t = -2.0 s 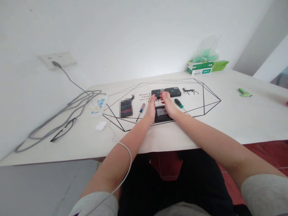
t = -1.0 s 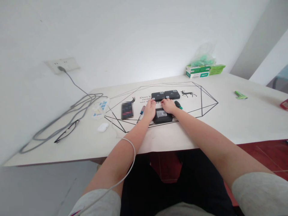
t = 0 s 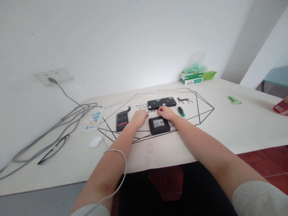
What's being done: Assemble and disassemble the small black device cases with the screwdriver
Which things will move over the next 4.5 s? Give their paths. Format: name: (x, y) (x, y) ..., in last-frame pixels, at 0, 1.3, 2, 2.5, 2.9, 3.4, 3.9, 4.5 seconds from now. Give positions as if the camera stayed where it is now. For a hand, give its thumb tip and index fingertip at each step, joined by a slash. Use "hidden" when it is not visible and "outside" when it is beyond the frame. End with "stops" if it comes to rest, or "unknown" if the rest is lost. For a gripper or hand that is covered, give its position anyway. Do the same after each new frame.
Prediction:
left hand: (146, 116)/(147, 118) (150, 118)/(154, 113) (151, 119)/(156, 115) (151, 118)/(155, 116) (152, 118)/(156, 116) (151, 118)/(154, 115) (152, 118)/(155, 115) (145, 114)/(147, 113)

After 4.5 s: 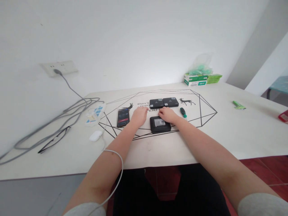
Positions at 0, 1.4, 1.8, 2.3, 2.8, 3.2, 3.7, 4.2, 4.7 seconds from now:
left hand: (146, 112)/(149, 111) (147, 115)/(147, 117) (148, 116)/(148, 117) (150, 119)/(152, 116) (154, 128)/(156, 126) (155, 126)/(156, 125) (153, 112)/(152, 109) (154, 111)/(151, 110) (159, 134)/(161, 118)
right hand: (159, 113)/(160, 115) (159, 113)/(159, 115) (159, 113)/(159, 115) (158, 113)/(159, 116) (158, 113)/(159, 116) (158, 114)/(159, 117) (155, 111)/(153, 112) (154, 113)/(154, 114) (160, 111)/(159, 112)

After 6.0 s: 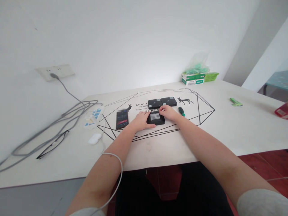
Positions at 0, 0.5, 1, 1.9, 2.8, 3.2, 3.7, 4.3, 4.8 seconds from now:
black device case with white label: (156, 119) (156, 119) (158, 119) (158, 119) (158, 118) (162, 121) (165, 124) stops
green and black screwdriver: (182, 113) (182, 113) (182, 113) (182, 113) (174, 104) (170, 100) (161, 104) (158, 105) (157, 105)
left hand: (155, 126)/(151, 113) (155, 126)/(151, 113) (158, 126)/(153, 114) (158, 127)/(153, 114) (156, 121)/(152, 114) (160, 127)/(156, 116) (162, 126)/(160, 119) stops
right hand: (161, 113)/(159, 113) (162, 111)/(160, 112) (161, 110)/(161, 111) (160, 111)/(160, 111) (175, 109)/(176, 106) (168, 96)/(169, 92) (158, 101)/(159, 96) (155, 105)/(155, 97) (158, 104)/(155, 97)

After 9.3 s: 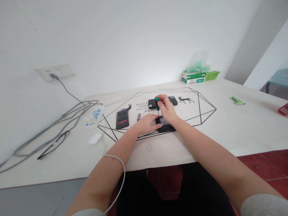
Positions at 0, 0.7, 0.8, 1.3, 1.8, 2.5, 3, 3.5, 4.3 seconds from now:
left hand: (162, 125)/(160, 118) (162, 125)/(160, 119) (162, 125)/(160, 119) (161, 126)/(160, 118) (163, 132)/(161, 117) (161, 129)/(159, 115) stops
right hand: (158, 102)/(157, 98) (156, 103)/(157, 98) (157, 103)/(156, 98) (156, 105)/(156, 97) (158, 104)/(158, 96) (154, 108)/(153, 100) (159, 102)/(155, 101) stops

